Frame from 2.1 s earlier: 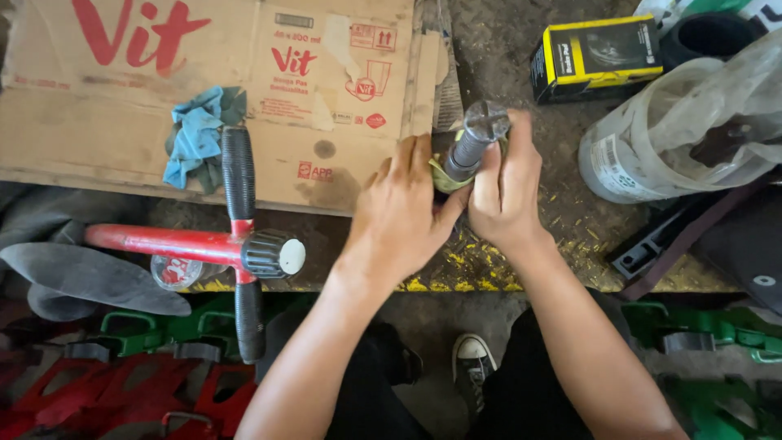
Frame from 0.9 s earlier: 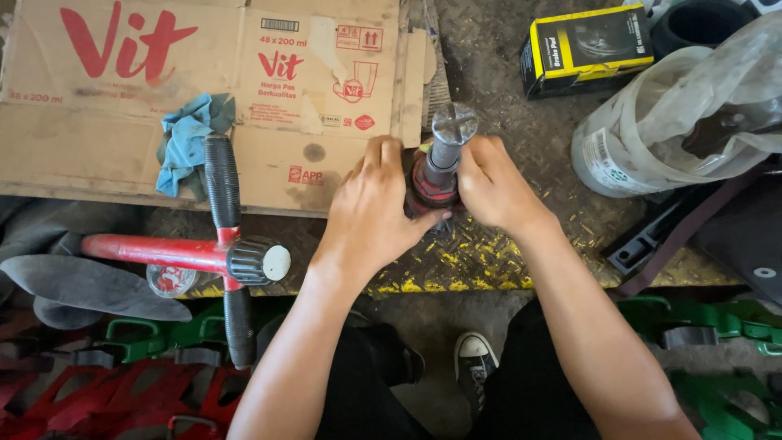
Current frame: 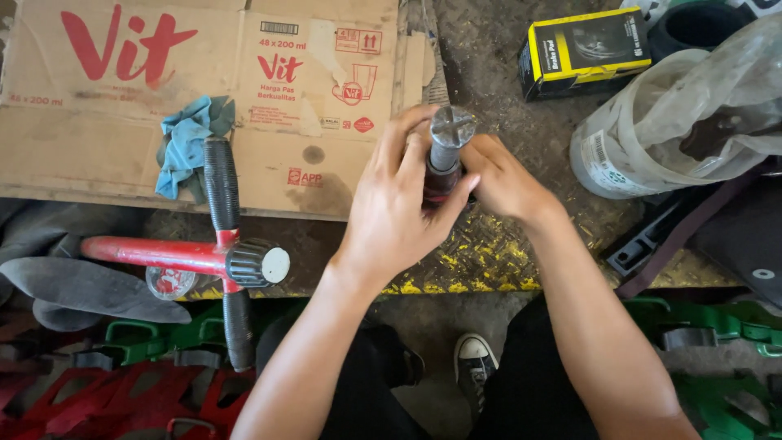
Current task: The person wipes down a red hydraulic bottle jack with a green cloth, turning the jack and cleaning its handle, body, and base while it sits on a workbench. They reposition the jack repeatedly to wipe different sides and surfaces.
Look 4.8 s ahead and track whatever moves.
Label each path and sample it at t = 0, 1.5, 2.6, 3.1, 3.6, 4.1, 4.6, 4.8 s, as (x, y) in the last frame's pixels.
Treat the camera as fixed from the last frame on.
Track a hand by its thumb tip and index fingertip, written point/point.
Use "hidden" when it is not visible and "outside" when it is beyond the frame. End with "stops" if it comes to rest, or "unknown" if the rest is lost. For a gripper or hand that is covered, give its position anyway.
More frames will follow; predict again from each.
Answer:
red hydraulic bottle jack: (440, 171) (382, 143) (350, 140) (352, 139) (353, 144) (371, 147) (351, 143) (352, 147)
green cloth: hidden (418, 145) (405, 158) (408, 153) (406, 175) (411, 161) (420, 150) (425, 155)
left hand: (473, 179)/(441, 126) (371, 75)/(369, 119) (322, 76)/(332, 118) (327, 76)/(327, 113) (345, 86)/(328, 78) (382, 101)/(390, 110) (331, 89)/(346, 104) (323, 91)/(342, 105)
right hand: (459, 166)/(455, 164) (428, 132)/(430, 133) (413, 175)/(399, 123) (419, 156)/(411, 139) (405, 173)/(392, 150) (420, 157)/(413, 141) (426, 163)/(419, 137) (438, 168)/(427, 151)

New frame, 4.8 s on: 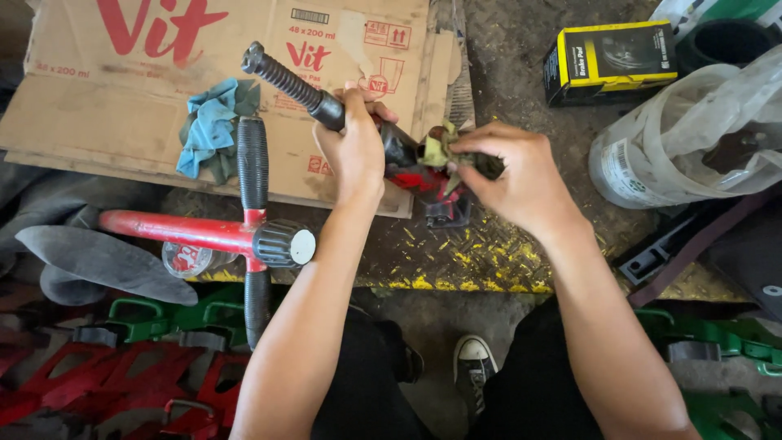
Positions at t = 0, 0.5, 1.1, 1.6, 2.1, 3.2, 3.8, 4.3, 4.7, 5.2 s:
red hydraulic bottle jack: (375, 139) (379, 137) (379, 145) (378, 143) (391, 145) (391, 148) (423, 153) (426, 153) (428, 159) (440, 164)
green cloth: (450, 152) (467, 171) (465, 175) (482, 158) (474, 173) (451, 165) (475, 174) (463, 178) (492, 150) (490, 151)
left hand: (351, 82)/(369, 98) (360, 80)/(370, 98) (348, 78)/(362, 97) (360, 81)/(371, 104) (384, 79)/(390, 102) (387, 83)/(393, 104) (451, 100)/(447, 120) (457, 100)/(454, 123) (457, 102)/(455, 127) (472, 115)/(463, 133)
right hand: (461, 165)/(452, 147) (470, 181)/(469, 164) (463, 184)/(467, 163) (478, 156)/(483, 138) (476, 187)/(464, 170) (441, 170)/(440, 166) (464, 184)/(471, 176) (436, 215)/(456, 149) (478, 167)/(480, 142) (479, 155)/(474, 142)

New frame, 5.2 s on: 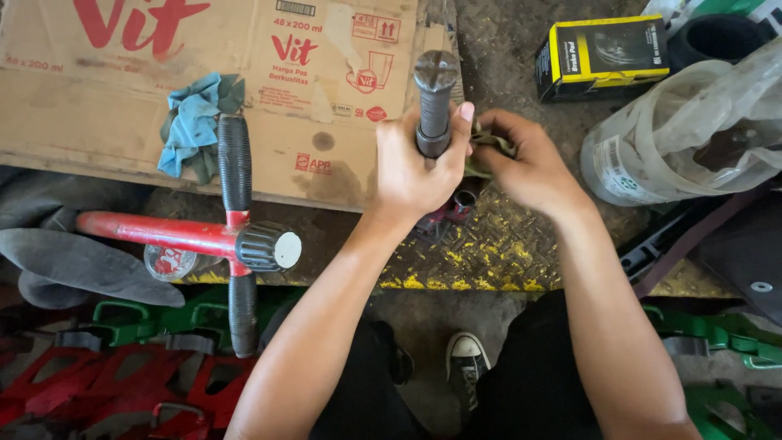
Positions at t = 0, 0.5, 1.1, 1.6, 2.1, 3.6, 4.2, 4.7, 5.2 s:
red hydraulic bottle jack: (437, 161) (442, 158) (404, 144) (397, 137) (402, 141) (412, 123) (401, 127) (406, 127) (423, 148)
green cloth: (487, 147) (478, 166) (444, 144) (430, 140) hidden (465, 139) (455, 142) (446, 123) (465, 113)
left hand: (470, 111)/(460, 129) (466, 103)/(455, 112) (412, 78)/(416, 89) (407, 74)/(411, 86) (412, 78)/(415, 96) (423, 75)/(432, 117) (405, 70)/(414, 116) (415, 76)/(419, 121) (423, 107)/(426, 159)
right hand: (477, 151)/(471, 138) (482, 160)/(452, 146) (450, 156)/(437, 121) (436, 146)/(424, 122) (445, 148)/(429, 152) (472, 156)/(459, 113) (455, 162)/(454, 120) (468, 148)/(459, 105) (479, 117)/(473, 82)

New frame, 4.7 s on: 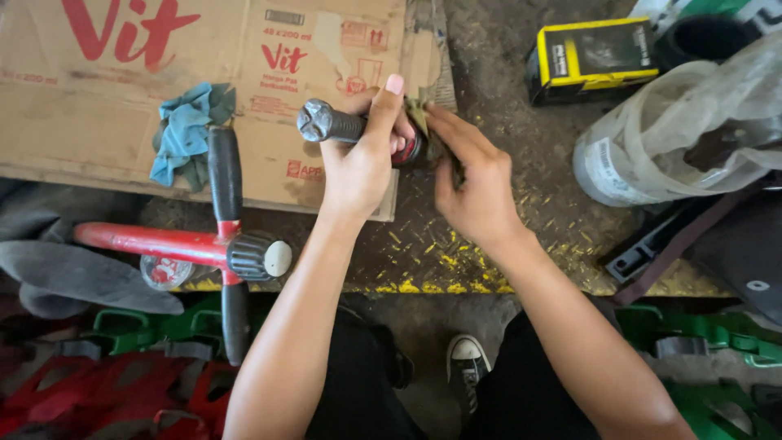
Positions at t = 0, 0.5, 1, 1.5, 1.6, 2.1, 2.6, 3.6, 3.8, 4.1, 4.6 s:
red hydraulic bottle jack: (386, 136) (401, 156) (414, 166) (425, 162) (421, 160) (386, 146) (378, 148) stops
green cloth: (428, 130) (445, 120) (468, 105) (509, 105) (510, 106) (464, 133) (470, 135) (480, 121) (471, 127) (478, 135) (473, 130)
left hand: (392, 85)/(398, 129) (399, 116)/(406, 166) (410, 130)/(414, 177) (426, 119)/(425, 168) (418, 116)/(420, 166) (345, 88)/(363, 139) (351, 95)/(369, 144) stops
right hand: (450, 153)/(439, 112) (460, 123)/(452, 89) (465, 120)/(462, 85) (500, 100)/(508, 81) (505, 101)/(518, 79) (461, 147)/(448, 112) (469, 141)/(459, 108) (467, 122)/(464, 118) (470, 122)/(465, 124) (465, 147)/(471, 144) (458, 149)/(472, 128)

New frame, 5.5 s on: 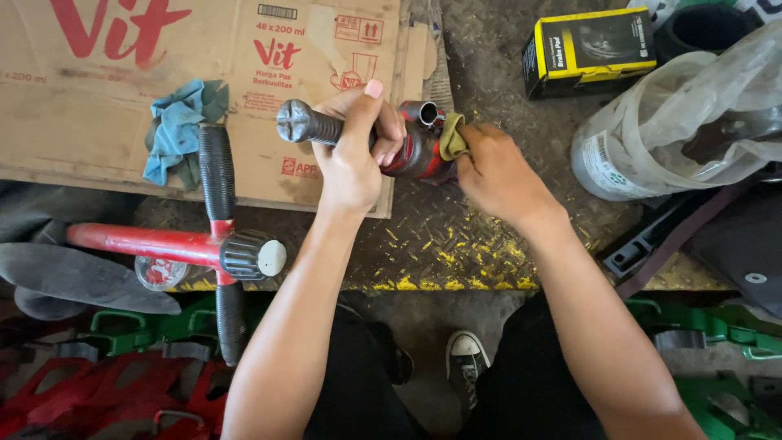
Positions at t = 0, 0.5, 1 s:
green cloth: (452, 137) (413, 137) (452, 156)
left hand: (370, 87)/(385, 137) (346, 79)/(366, 125) (354, 77)/(371, 119)
right hand: (466, 157)/(462, 138) (421, 183)/(420, 132) (460, 163)/(461, 143)

